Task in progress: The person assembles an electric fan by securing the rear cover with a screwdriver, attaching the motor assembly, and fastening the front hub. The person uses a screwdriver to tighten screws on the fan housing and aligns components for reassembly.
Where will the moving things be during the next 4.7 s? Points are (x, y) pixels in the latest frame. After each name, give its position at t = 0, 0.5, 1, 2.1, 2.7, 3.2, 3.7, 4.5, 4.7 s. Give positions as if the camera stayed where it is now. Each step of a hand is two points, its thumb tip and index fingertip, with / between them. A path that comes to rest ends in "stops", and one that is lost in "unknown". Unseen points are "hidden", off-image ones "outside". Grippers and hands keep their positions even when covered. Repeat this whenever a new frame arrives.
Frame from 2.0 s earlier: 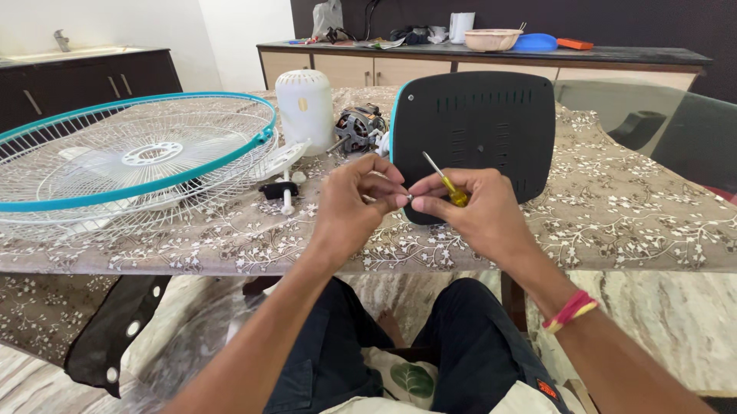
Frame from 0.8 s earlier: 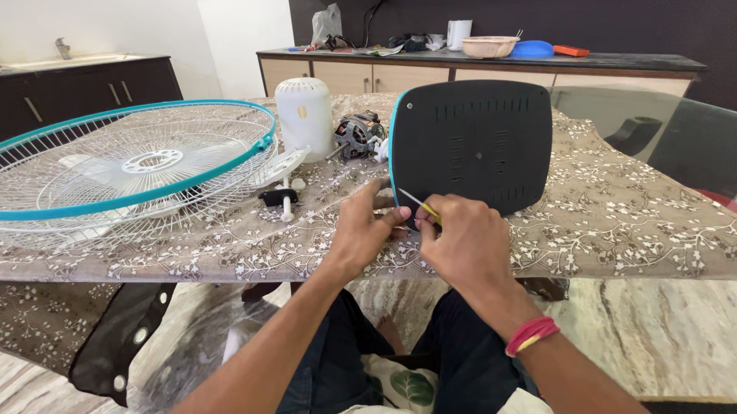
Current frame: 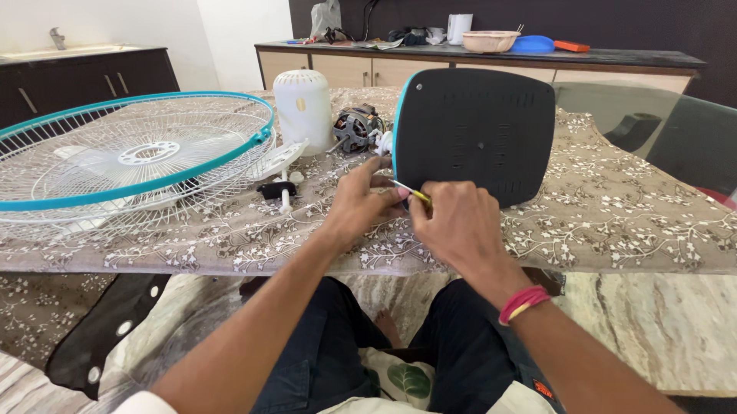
yellow-handled screwdriver: (419, 195) (411, 195) (409, 198) (412, 191) (417, 189) (438, 180) (414, 190) (416, 183) (407, 191)

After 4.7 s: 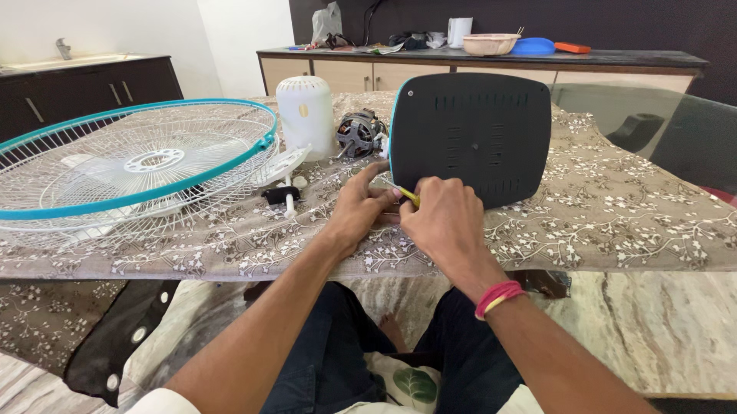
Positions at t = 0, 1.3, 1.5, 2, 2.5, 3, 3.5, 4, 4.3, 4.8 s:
yellow-handled screwdriver: (408, 194) (441, 215) (441, 214) (438, 221) (431, 211) (428, 214) (432, 224) (473, 186) (468, 182) (461, 175)
left hand: (397, 191)/(394, 167) (403, 192)/(399, 175) (402, 193)/(399, 176) (407, 196)/(403, 181) (404, 197)/(404, 183) (407, 196)/(400, 179) (408, 198)/(405, 179) (313, 185)/(316, 178) (294, 195)/(288, 190) (417, 163)/(426, 164)
right hand: (406, 202)/(420, 200) (447, 216)/(447, 211) (443, 213)/(446, 206) (436, 226)/(449, 218) (434, 207)/(451, 223) (435, 227)/(447, 230) (437, 217)/(427, 235) (458, 198)/(460, 216) (451, 192)/(461, 210) (431, 177)/(435, 155)

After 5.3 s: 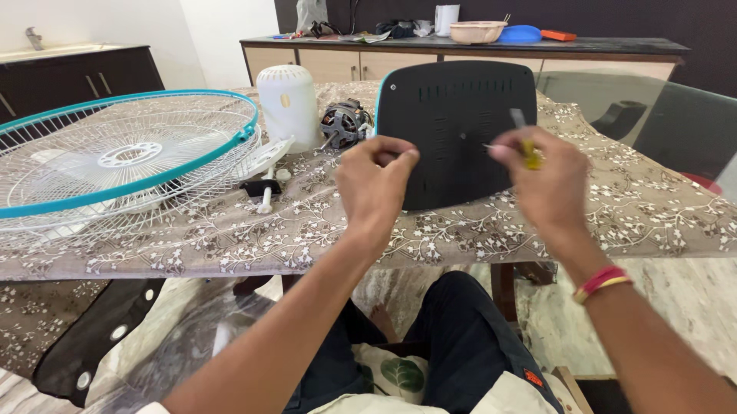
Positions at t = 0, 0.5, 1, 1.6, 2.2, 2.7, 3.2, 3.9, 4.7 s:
yellow-handled screwdriver: (526, 143) (547, 163) (511, 163) (512, 154) (509, 154) (508, 168) (501, 168) (503, 172) (496, 174)
black and teal fan base with attached motor: (457, 135) (458, 133) (417, 116) (409, 118) (415, 126) (419, 129) stops
small silver screw: (401, 198) (401, 198) (357, 180) (353, 187) (355, 191) stops
small silver screw: (486, 146) (519, 176) (491, 166) (490, 159) hidden hidden hidden hidden hidden
left hand: (414, 160)/(405, 156) (408, 172)/(394, 162) (351, 152)/(352, 161) (346, 157)/(349, 161) (352, 161)/(349, 164) stops
right hand: (492, 149)/(496, 146) (523, 177)/(531, 174) (493, 168)/(505, 165) (490, 155)/(501, 161) (491, 165)/(505, 172) (486, 173)/(497, 175) (497, 171)/(502, 167) (492, 179)/(501, 170) (487, 177)/(505, 180)

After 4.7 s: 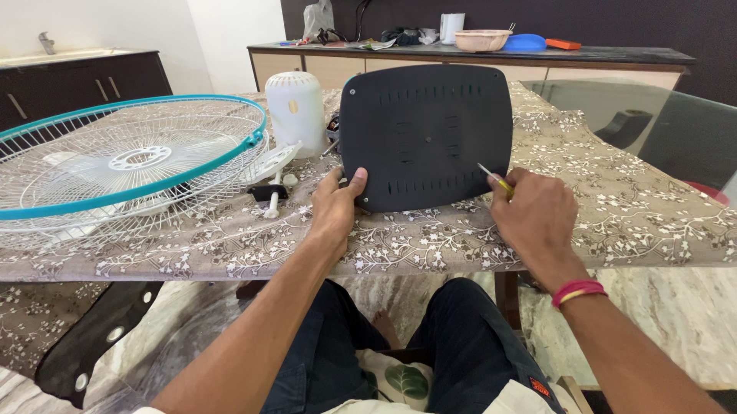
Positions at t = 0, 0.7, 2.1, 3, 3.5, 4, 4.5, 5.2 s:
yellow-handled screwdriver: (501, 182) (501, 176) (552, 182) (570, 200) (569, 199) (557, 191) (549, 187) (555, 184)
black and teal fan base with attached motor: (426, 138) (422, 135) (459, 141) (465, 143) (467, 143) (461, 142) stops
small silver screw: (365, 200) (365, 199) (402, 201) hidden hidden hidden hidden hidden
left hand: (362, 170)/(356, 170) (360, 170)/(356, 173) (403, 170)/(387, 165) (431, 194)/(393, 168) (433, 205)/(392, 169) (428, 205)/(398, 158) stops
right hand: (493, 184)/(510, 188) (498, 173)/(507, 173) (554, 198)/(556, 177) (570, 207)/(574, 197) (571, 202)/(576, 197) (559, 189)/(565, 195) (555, 198)/(565, 206) (544, 182)/(562, 184)

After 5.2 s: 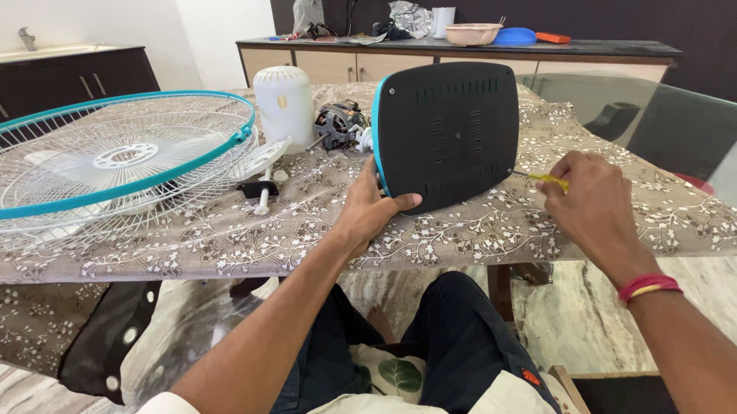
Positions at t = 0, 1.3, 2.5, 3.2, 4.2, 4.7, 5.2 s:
yellow-handled screwdriver: (548, 179) (534, 184) (486, 136) (468, 120) (540, 56) (521, 59) (523, 59)
small silver screw: hidden hidden hidden (438, 129) (513, 73) hidden hidden
left hand: (420, 204)/(391, 152) (422, 205)/(393, 155) (383, 111)/(375, 114) (424, 127)/(432, 130) (412, 187)/(379, 145) stops
right hand: (538, 177)/(555, 180) (541, 171)/(539, 204) (459, 147)/(461, 119) (449, 129)/(447, 116) (520, 71)/(518, 70) (519, 73)/(517, 70) (514, 68)/(529, 71)

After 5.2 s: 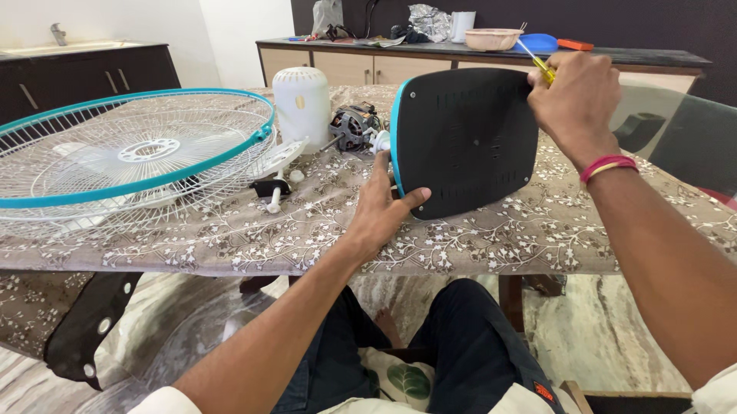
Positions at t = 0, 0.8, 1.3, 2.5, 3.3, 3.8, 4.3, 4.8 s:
yellow-handled screwdriver: (541, 66) (544, 66) (531, 75) (581, 83) (580, 78) (569, 80) (568, 78) (554, 75)
right hand: (531, 74)/(547, 77) (527, 73)/(545, 83) (531, 82)/(541, 77) (582, 87)/(588, 81) (580, 77)/(597, 75) (572, 70)/(589, 74) (575, 64)/(598, 68) (557, 69)/(588, 68)

